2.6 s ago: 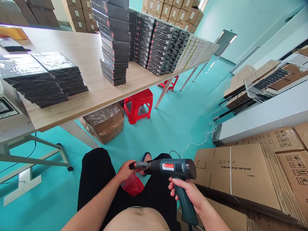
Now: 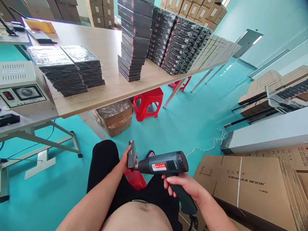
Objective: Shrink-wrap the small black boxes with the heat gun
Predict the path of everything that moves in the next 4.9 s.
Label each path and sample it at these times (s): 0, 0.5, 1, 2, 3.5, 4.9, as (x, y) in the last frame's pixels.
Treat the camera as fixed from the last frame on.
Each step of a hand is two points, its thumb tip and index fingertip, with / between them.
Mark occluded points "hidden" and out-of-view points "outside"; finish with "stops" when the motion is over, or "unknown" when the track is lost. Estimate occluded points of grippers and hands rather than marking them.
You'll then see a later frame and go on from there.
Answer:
dark teal heat gun: (167, 164) (161, 149) (162, 165) (177, 157) (175, 147) (167, 163)
small black box in shrink film: (135, 159) (133, 156) (132, 152) (137, 160) (137, 157) (129, 150)
right hand: (167, 176)/(163, 176) (160, 161)/(157, 162) (164, 178)/(160, 174) (175, 164)/(169, 163) (172, 156)/(169, 156) (167, 177)/(163, 174)

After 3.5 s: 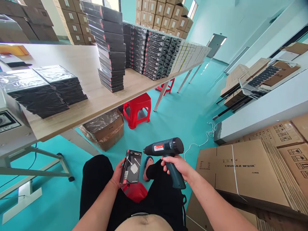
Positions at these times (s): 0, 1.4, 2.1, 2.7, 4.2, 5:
dark teal heat gun: (165, 148) (160, 167) (153, 168) (167, 164) (169, 163) (162, 176)
small black box in shrink film: (132, 167) (122, 162) (119, 161) (128, 161) (133, 171) (130, 171)
left hand: (127, 160)/(135, 162) (123, 157)/(127, 159) (122, 157)/(126, 158) (122, 157)/(126, 157) (129, 167)/(130, 167) (127, 166)/(127, 165)
right hand: (164, 158)/(161, 159) (162, 180)/(158, 179) (156, 183)/(152, 180) (167, 174)/(162, 174) (168, 174)/(163, 173) (166, 190)/(162, 189)

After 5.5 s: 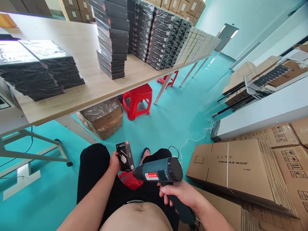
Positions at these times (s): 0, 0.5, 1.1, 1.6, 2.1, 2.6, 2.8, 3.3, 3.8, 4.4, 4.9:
dark teal heat gun: (160, 172) (161, 175) (169, 154) (157, 154) (147, 172) (164, 147) (159, 163) (153, 160) (164, 157) (160, 157) (164, 159)
left hand: (120, 154)/(121, 153) (120, 149)/(125, 150) (124, 149)/(134, 151) (126, 149)/(134, 152) (126, 149)/(133, 151) (125, 149)/(132, 151) (125, 149)/(133, 151) (124, 148)/(132, 150) (120, 146)/(127, 148) (118, 147)/(124, 149) (120, 148)/(125, 153)
right hand: (163, 188)/(159, 185) (162, 191)/(157, 188) (169, 161)/(163, 161) (158, 170)/(153, 168) (152, 186)/(150, 186) (164, 160)/(160, 160) (163, 175)/(160, 174) (154, 179)/(150, 177) (161, 172)/(158, 170) (159, 171)/(155, 168) (165, 171)/(160, 169)

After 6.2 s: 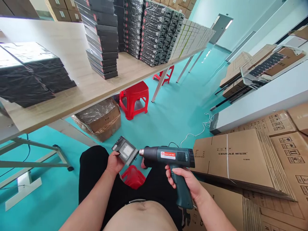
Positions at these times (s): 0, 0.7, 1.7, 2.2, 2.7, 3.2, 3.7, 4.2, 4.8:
dark teal heat gun: (172, 157) (167, 163) (168, 155) (172, 155) (168, 158) (165, 154) (166, 170) (178, 156) (171, 155)
small black box in shrink film: (125, 151) (125, 153) (130, 164) (132, 158) (133, 155) (129, 161) (122, 156) (132, 162) (134, 155)
left hand: (119, 153)/(123, 147) (120, 155)/(122, 150) (127, 159)/(128, 158) (128, 161)/(130, 155) (130, 158)/(131, 151) (125, 158)/(127, 154) (116, 147)/(127, 148) (132, 158)/(132, 153) (133, 158)/(134, 153)
right hand: (173, 169)/(167, 168) (168, 178)/(163, 176) (168, 168)/(163, 165) (172, 167)/(167, 166) (169, 170)/(165, 168) (166, 166)/(161, 165) (170, 186)/(165, 184) (179, 166)/(174, 165) (171, 165)/(167, 165)

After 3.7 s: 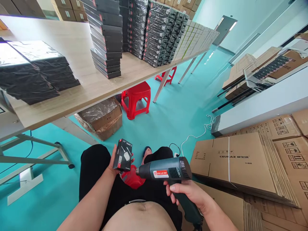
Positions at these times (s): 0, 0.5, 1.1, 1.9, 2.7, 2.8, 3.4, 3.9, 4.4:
dark teal heat gun: (167, 171) (180, 157) (173, 156) (155, 157) (158, 155) (159, 153) (163, 152) (158, 155) (162, 153)
small black box in shrink film: (123, 155) (133, 161) (136, 154) (129, 156) (131, 155) (128, 154) (132, 153) stops
left hand: (118, 146)/(129, 148) (134, 157)/(134, 153) (134, 158)/(136, 153) (133, 158)/(134, 154) (130, 158)/(133, 152) stops
right hand: (172, 188)/(166, 185) (181, 167)/(176, 166) (173, 167)/(169, 166) (158, 170)/(155, 168) (157, 167)/(155, 165) (161, 165)/(158, 164) (164, 164)/(161, 163) (155, 168)/(152, 167) (163, 164)/(160, 163)

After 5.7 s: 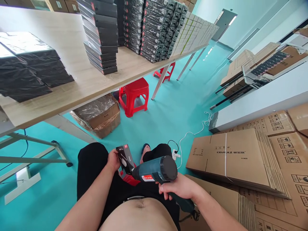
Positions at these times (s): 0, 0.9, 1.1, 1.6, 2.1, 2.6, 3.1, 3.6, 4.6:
dark teal heat gun: (155, 171) (165, 149) (156, 142) (156, 139) (162, 150) (156, 154) (158, 154) (160, 153) (162, 151)
small black box in shrink film: (126, 159) (122, 160) (122, 159) (125, 158) (124, 151) (122, 150) (124, 152) (124, 152) (122, 150)
left hand: (119, 152)/(122, 150) (120, 145)/(132, 148) (122, 146)/(131, 148) (122, 146)/(132, 148) (118, 144)/(122, 145) (115, 145)/(120, 149) (118, 145)/(120, 153) (118, 146)/(119, 153) (116, 147)/(119, 148)
right hand: (162, 189)/(158, 187) (167, 161)/(162, 160) (156, 156)/(152, 155) (155, 154)/(152, 154) (161, 165)/(157, 164) (157, 167)/(153, 165) (158, 170)/(154, 168) (159, 169)/(155, 167) (163, 161)/(157, 160)

